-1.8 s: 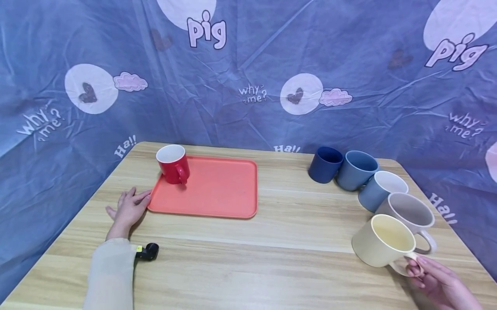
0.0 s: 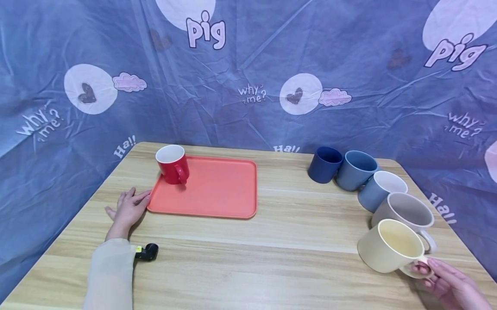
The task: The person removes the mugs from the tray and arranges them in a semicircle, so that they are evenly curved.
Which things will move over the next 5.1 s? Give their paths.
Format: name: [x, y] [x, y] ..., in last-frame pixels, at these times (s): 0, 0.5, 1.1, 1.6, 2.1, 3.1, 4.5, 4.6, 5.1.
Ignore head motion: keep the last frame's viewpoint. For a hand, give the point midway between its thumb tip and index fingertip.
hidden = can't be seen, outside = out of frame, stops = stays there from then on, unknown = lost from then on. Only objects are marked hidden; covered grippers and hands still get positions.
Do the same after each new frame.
right hand: [434, 265] [438, 265] [463, 252] [423, 193] [348, 153] [222, 160] [184, 171] [184, 171] [187, 174]

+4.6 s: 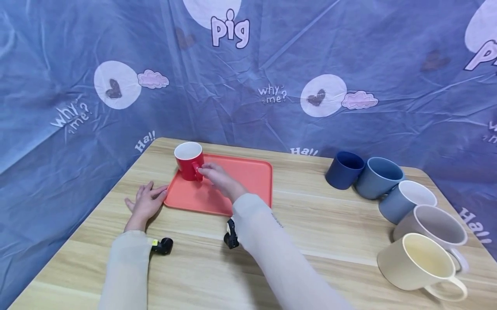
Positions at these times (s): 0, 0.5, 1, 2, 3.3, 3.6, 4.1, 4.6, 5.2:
red mug with white inside: [189, 161] [193, 165] [200, 172] [215, 179] [265, 194] [285, 202] [308, 214] [333, 229] [352, 240]
right hand: [201, 169] [204, 172] [209, 180] [228, 187] [287, 212] [309, 224] [333, 235] [359, 252] [377, 267]

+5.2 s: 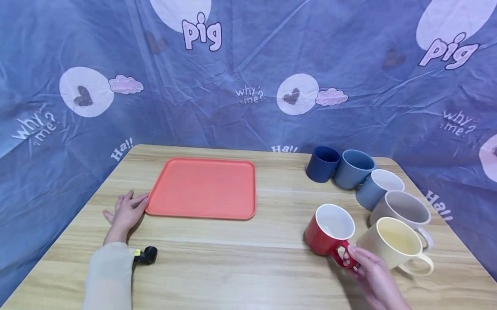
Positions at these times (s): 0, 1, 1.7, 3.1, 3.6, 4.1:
red mug with white inside: [330, 230] [346, 242] [353, 249] hidden [360, 255] [360, 255]
right hand: [355, 253] [373, 269] [387, 277] unknown

